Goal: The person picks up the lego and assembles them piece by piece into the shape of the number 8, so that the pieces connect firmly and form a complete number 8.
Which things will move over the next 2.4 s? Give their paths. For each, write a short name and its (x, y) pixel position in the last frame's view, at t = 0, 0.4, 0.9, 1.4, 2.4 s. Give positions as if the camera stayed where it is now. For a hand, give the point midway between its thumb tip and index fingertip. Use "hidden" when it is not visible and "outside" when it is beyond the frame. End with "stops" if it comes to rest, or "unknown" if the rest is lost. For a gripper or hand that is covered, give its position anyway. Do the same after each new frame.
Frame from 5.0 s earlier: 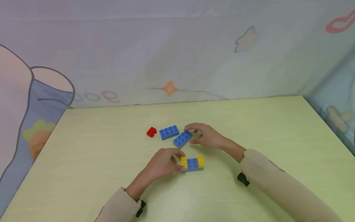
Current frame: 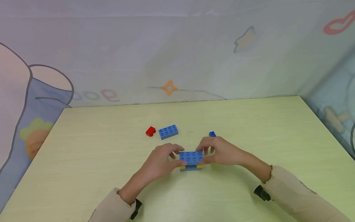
right hand: (196, 156) (196, 156) (196, 156) (196, 157) (208, 137)

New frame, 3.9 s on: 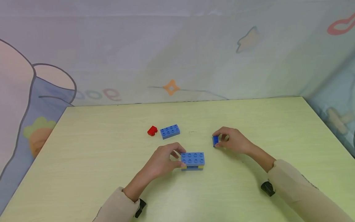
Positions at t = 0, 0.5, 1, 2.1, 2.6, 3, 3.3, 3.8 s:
small dark blue lego brick: (215, 141) (213, 141) (204, 150) (202, 155) stops
right hand: (211, 139) (209, 140) (200, 148) (198, 153) stops

